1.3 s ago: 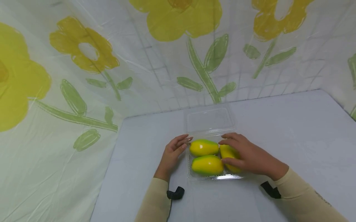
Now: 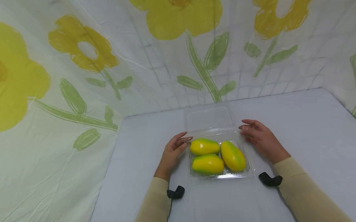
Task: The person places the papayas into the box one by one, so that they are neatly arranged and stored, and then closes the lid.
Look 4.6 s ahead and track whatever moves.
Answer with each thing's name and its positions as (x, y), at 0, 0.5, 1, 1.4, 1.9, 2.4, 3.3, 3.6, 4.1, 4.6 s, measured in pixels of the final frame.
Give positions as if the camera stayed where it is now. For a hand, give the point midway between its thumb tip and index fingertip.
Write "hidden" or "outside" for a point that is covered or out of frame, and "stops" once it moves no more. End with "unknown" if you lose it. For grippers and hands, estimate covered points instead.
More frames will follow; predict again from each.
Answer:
clear plastic clamshell box: (215, 144) (215, 144) (215, 144) (216, 144) (216, 143) (216, 141) (217, 150) (218, 154) stops
right hand: (241, 124) (236, 128) (236, 129) (237, 128) (237, 128) (237, 128) (238, 131) (239, 131) (240, 131) (242, 134)

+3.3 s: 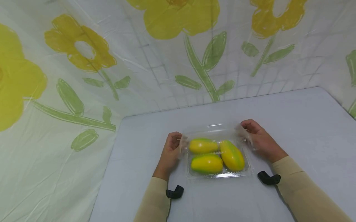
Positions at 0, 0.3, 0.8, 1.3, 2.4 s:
left hand: (182, 140) (181, 141) (181, 141) (182, 142) (181, 150)
right hand: (237, 130) (238, 130) (239, 131) (241, 133) (250, 169)

